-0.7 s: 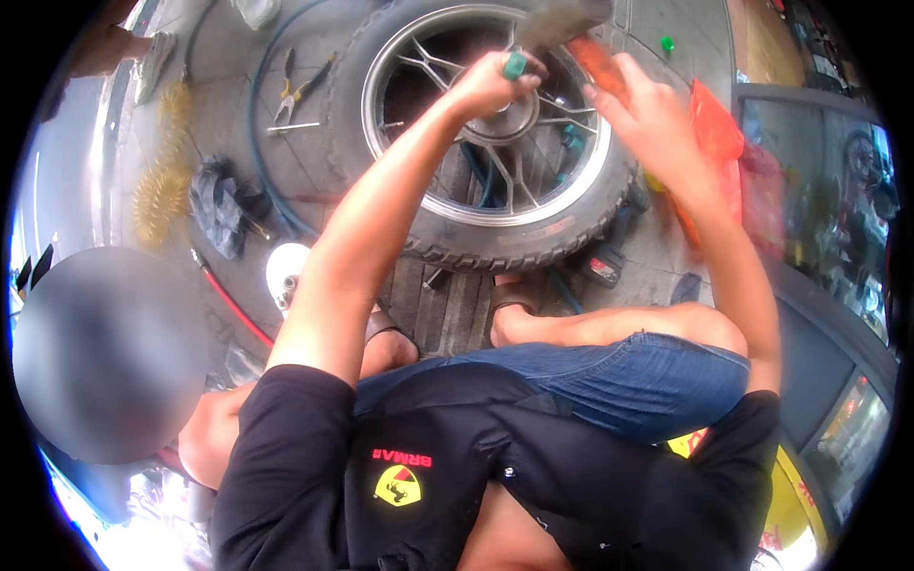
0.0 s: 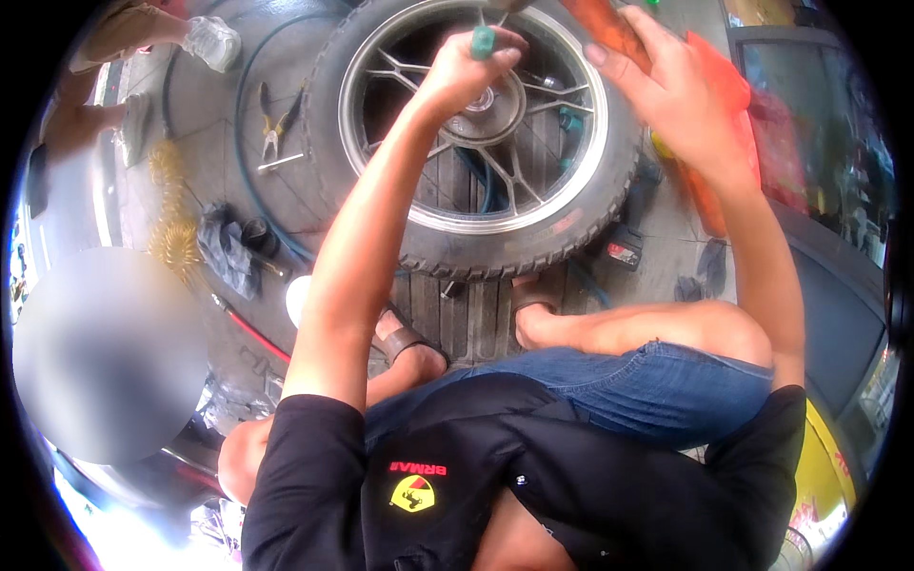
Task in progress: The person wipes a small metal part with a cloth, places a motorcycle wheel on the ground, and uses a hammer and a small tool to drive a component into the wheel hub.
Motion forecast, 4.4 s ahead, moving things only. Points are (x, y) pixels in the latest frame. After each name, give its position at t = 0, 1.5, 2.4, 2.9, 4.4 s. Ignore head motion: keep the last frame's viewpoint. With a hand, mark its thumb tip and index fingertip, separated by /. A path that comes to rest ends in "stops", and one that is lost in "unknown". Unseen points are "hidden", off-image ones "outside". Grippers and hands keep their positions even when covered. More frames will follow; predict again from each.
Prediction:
motorcycle wheel with tire: (478, 111) (473, 113) (480, 112) outside (199, 162)
green-handled screwdriver: (483, 46) hidden hidden (359, 213) hidden
left hand: (518, 58)/(522, 47) (320, 182)/(319, 183) (313, 209)/(342, 200) unknown
right hand: (590, 52)/(615, 11) (673, 250)/(670, 257) (664, 165)/(630, 169) outside (58, 281)/(117, 194)

